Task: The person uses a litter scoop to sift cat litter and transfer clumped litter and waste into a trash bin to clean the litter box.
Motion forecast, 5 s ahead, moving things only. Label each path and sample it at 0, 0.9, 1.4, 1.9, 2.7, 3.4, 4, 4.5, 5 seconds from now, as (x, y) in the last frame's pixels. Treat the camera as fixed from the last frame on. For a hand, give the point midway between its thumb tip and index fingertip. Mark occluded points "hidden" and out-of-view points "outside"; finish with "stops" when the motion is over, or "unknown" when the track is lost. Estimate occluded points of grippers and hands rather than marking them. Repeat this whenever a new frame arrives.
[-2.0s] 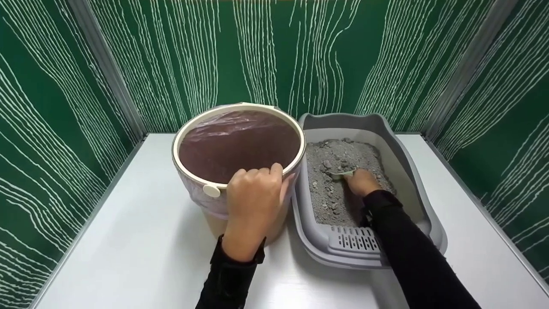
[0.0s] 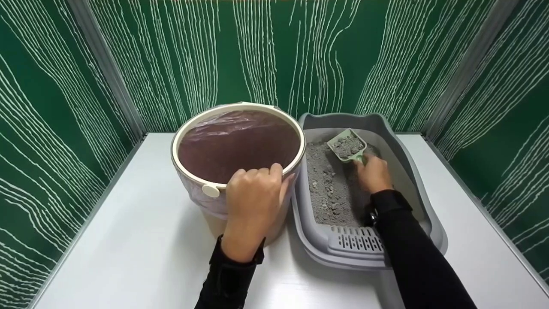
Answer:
green slotted litter scoop: (347, 145) (342, 145) (345, 147) (345, 145) (343, 144) (344, 145) (342, 145) (347, 141) (331, 94)
right hand: (371, 156) (365, 162) (369, 157) (370, 156) (367, 158) (370, 156) (367, 156) (370, 152) (361, 108)

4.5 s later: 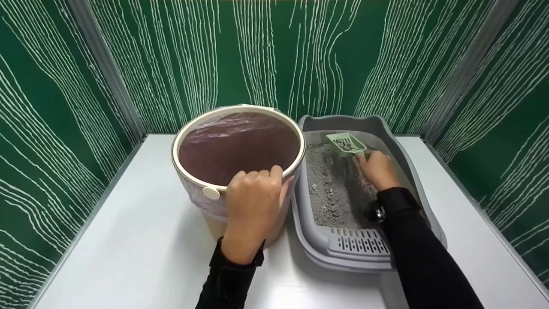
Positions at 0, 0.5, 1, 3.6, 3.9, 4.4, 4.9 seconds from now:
green slotted litter scoop: (347, 143) (330, 97) (270, 121) hidden hidden hidden hidden
right hand: (369, 155) (360, 111) (311, 123) unknown

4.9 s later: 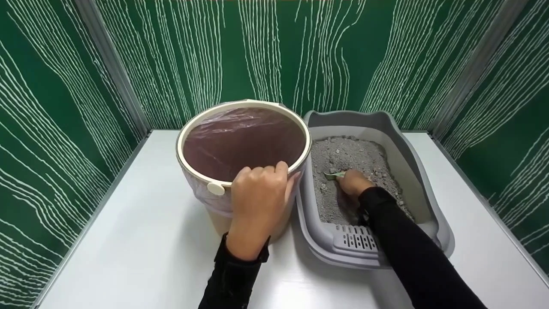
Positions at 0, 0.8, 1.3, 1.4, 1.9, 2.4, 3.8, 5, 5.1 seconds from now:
green slotted litter scoop: hidden (337, 161) (343, 147) (343, 147) (343, 145) (340, 146) (340, 144) stops

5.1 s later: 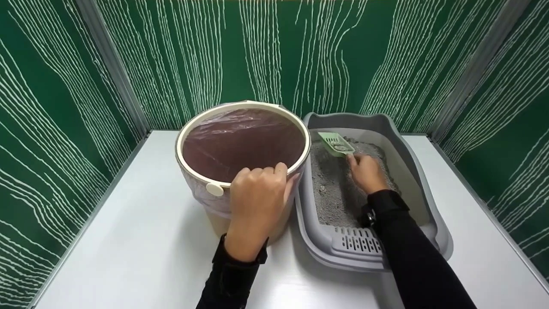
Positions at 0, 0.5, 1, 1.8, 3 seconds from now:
green slotted litter scoop: (337, 143) (340, 146) (341, 136) (293, 93) (266, 126)
right hand: (360, 156) (363, 157) (364, 150) (332, 99) (308, 127)

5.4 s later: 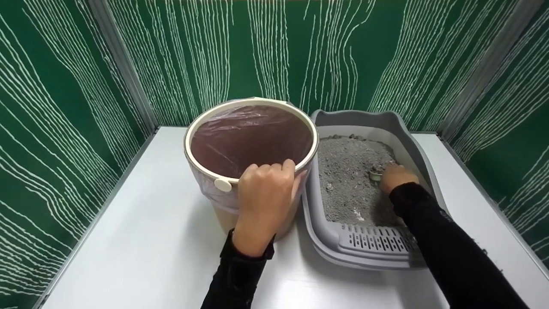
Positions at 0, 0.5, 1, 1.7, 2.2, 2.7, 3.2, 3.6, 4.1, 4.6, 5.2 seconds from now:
green slotted litter scoop: (376, 176) (379, 172) (381, 168) (381, 149) (379, 148) (377, 145) (378, 142) (377, 142) stops

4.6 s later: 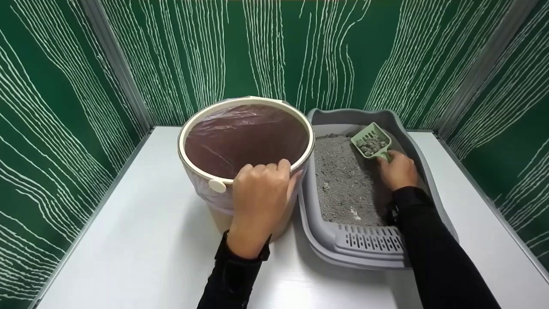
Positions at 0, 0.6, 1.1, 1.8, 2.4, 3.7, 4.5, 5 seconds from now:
green slotted litter scoop: (371, 142) (371, 139) (368, 138) (371, 142) (369, 137) (275, 130) (263, 119) (355, 66)
right hand: (394, 153) (391, 153) (392, 155) (392, 153) (394, 147) (312, 123) (303, 117) (391, 74)

